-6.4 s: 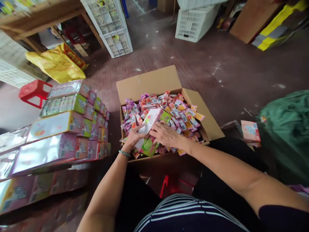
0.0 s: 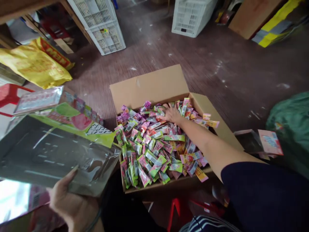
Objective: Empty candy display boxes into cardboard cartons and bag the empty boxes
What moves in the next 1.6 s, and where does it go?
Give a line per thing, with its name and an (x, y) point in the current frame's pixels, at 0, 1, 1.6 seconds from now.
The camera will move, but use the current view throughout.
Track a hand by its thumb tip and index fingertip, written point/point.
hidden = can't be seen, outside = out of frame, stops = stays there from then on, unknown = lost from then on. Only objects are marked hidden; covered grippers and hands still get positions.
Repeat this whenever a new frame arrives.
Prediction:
green guava candy display box: (60, 153) (65, 152) (98, 137)
left hand: (74, 170)/(64, 179) (81, 172)/(62, 180) (102, 159)/(82, 158)
right hand: (159, 117)/(159, 109) (132, 129)/(130, 123) (175, 135)/(179, 125)

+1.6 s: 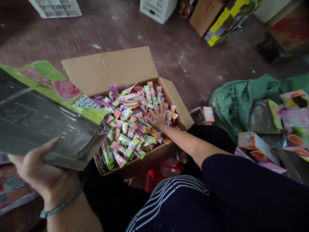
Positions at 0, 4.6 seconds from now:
pile of colorful candy packets: (133, 126) (157, 125)
right hand: (145, 118)/(149, 109) (149, 96)/(147, 100)

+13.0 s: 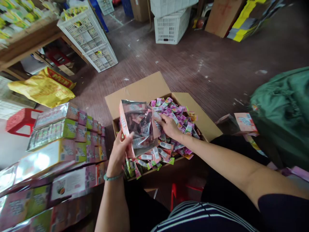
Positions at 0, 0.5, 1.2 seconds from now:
peach-pink candy display box: (139, 126) (141, 117) (139, 111)
left hand: (131, 134)/(131, 130) (141, 129)/(129, 116) (135, 122)/(122, 109)
right hand: (154, 118)/(161, 123) (161, 119)/(164, 120) (164, 113)/(166, 118)

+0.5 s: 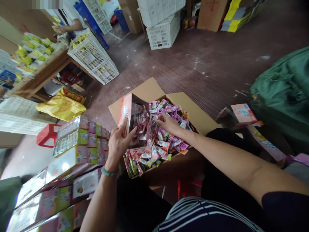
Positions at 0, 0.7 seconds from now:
left hand: (134, 131)/(124, 121) (128, 125)/(118, 116)

